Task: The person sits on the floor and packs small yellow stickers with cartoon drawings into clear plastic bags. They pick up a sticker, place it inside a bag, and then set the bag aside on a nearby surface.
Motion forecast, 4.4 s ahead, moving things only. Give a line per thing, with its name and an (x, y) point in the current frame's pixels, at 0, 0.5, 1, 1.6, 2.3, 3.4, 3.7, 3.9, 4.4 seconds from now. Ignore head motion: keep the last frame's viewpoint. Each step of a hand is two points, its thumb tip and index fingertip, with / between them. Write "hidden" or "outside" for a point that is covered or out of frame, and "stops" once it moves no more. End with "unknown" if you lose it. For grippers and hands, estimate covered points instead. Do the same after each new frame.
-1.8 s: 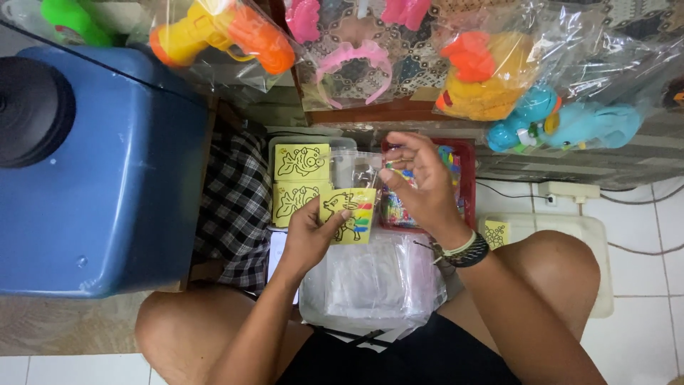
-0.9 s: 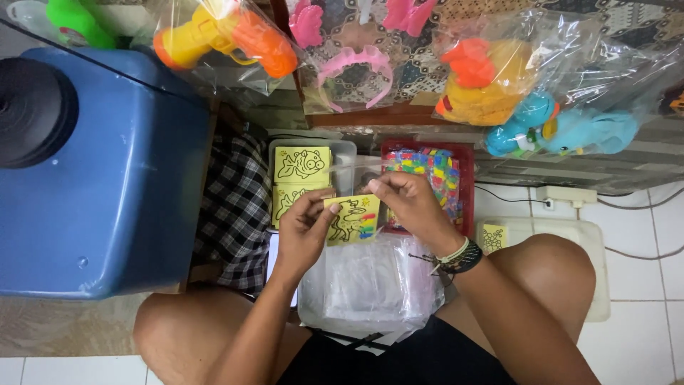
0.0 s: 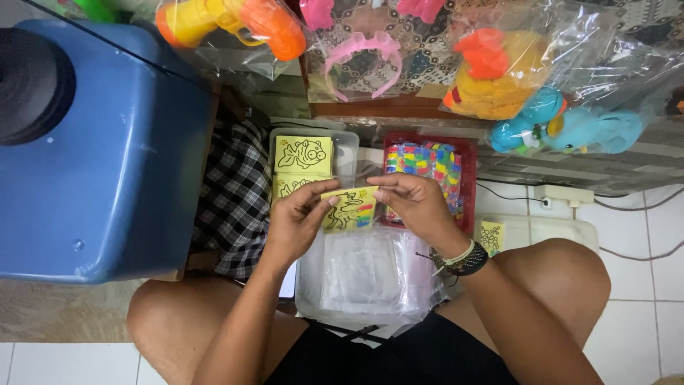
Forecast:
yellow deer sticker in clear bag: (348, 209) (351, 211) (351, 207) (364, 207) (604, 284) (465, 276) hidden hidden hidden
left hand: (335, 199)/(338, 182) (333, 202)/(333, 199) (332, 199)/(327, 205) (336, 223)/(334, 217) (328, 263)/(330, 241) (334, 263)/(333, 255) (342, 274)/(345, 269) (348, 276)/(345, 272) (353, 275)/(364, 278)
right hand: (378, 196)/(370, 179) (369, 196)/(371, 193) (372, 192)/(375, 188) (390, 193)/(388, 190) (626, 297)/(630, 296) (479, 280)/(480, 274) (490, 285)/(498, 275) (534, 264)/(538, 257) (419, 251)/(410, 221)

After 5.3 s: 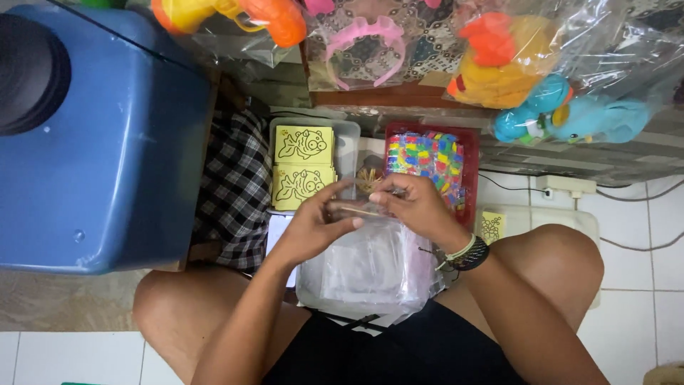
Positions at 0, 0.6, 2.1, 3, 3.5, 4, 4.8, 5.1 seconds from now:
small clear plastic bag: (356, 212) (358, 209) (360, 200) (360, 202) (361, 178) (356, 189) (362, 200) (359, 203)
thin wooden stick: (358, 211) (349, 203) (356, 199) (356, 198) (367, 174) (364, 184) (360, 199) (360, 200)
left hand: (358, 227)/(349, 181) (354, 210)/(353, 201) (351, 207)/(351, 211) (349, 205)/(354, 205) (356, 203)/(325, 169) (350, 206)/(351, 190) (352, 203)/(354, 194) (353, 205)/(357, 195)
right hand: (376, 194)/(376, 189) (366, 203)/(365, 179) (369, 203)/(366, 192) (381, 205)/(369, 186) (379, 181)/(379, 177) (351, 213)/(344, 195) (373, 203)/(374, 207) (371, 207)/(369, 203)

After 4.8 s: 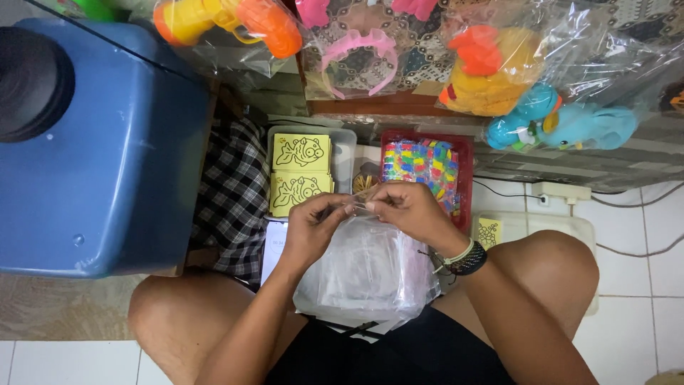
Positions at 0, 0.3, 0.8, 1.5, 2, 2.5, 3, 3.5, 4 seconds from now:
small clear plastic bag: (360, 205) (357, 208) (353, 196) (275, 159) (273, 158) (273, 162) (271, 158) (314, 188) (350, 201)
thin wooden stick: (358, 204) (357, 205) (376, 172) hidden hidden hidden hidden (352, 287) (352, 287)
yellow fish sticker: (301, 152) (301, 152) (301, 152) (301, 152) (301, 152) (300, 152) (299, 151) (394, 169) (388, 155)
left hand: (350, 209)/(352, 200) (351, 211)/(355, 200) (345, 213)/(343, 198) (289, 177)/(284, 165) (285, 174)/(280, 163) (287, 183)/(283, 173) (283, 184)/(280, 171) (315, 193)/(312, 180) (347, 210)/(347, 196)
right hand: (370, 208)/(371, 212) (369, 212)/(367, 209) (385, 183)/(382, 182) (386, 231)/(375, 230) (334, 190)/(335, 194) (311, 163)/(310, 155) (324, 167)/(324, 156) (417, 155)/(426, 112) (412, 150)/(421, 137)

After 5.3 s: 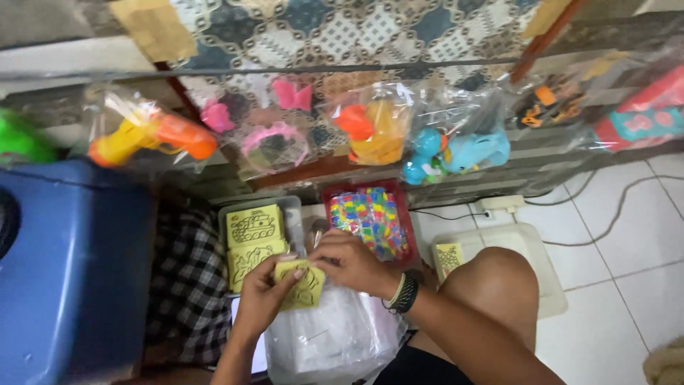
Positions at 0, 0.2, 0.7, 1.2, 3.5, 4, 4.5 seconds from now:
small clear plastic bag: (300, 276) (299, 275) (274, 260) (268, 257) hidden hidden (255, 261)
yellow fish sticker: (300, 283) (296, 283) (276, 269) (277, 264) hidden hidden (267, 265)
left hand: (298, 277)/(298, 260) (299, 276)/(298, 269) (278, 260)/(274, 259) (267, 258)/(263, 259) unknown
right hand: (315, 266)/(312, 264) (316, 255)/(309, 255) (372, 242)/(371, 212) (377, 228)/(371, 219) (358, 219)/(355, 220) (357, 216)/(355, 213) (354, 220)/(347, 214)

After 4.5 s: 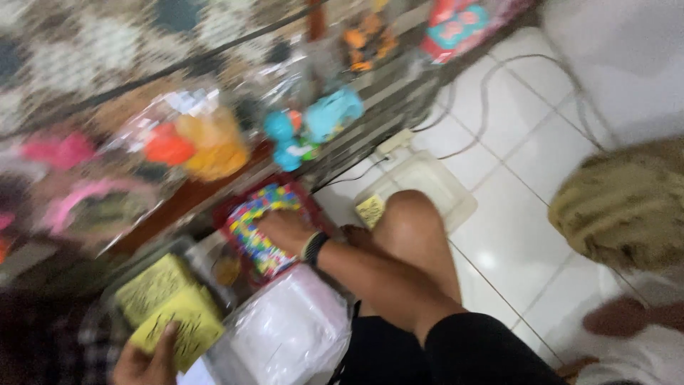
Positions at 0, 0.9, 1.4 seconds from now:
small clear plastic bag: (177, 325) (219, 304) (225, 311)
yellow fish sticker: (180, 328) (219, 307) (226, 314)
multicolored paint strip: hidden (210, 272) (226, 288)
left hand: (170, 332)/(167, 334) (219, 308)/(211, 303) (223, 314)/(216, 309)
right hand: (267, 231)/(259, 228) (200, 265)/(197, 262) (229, 282)/(223, 285)

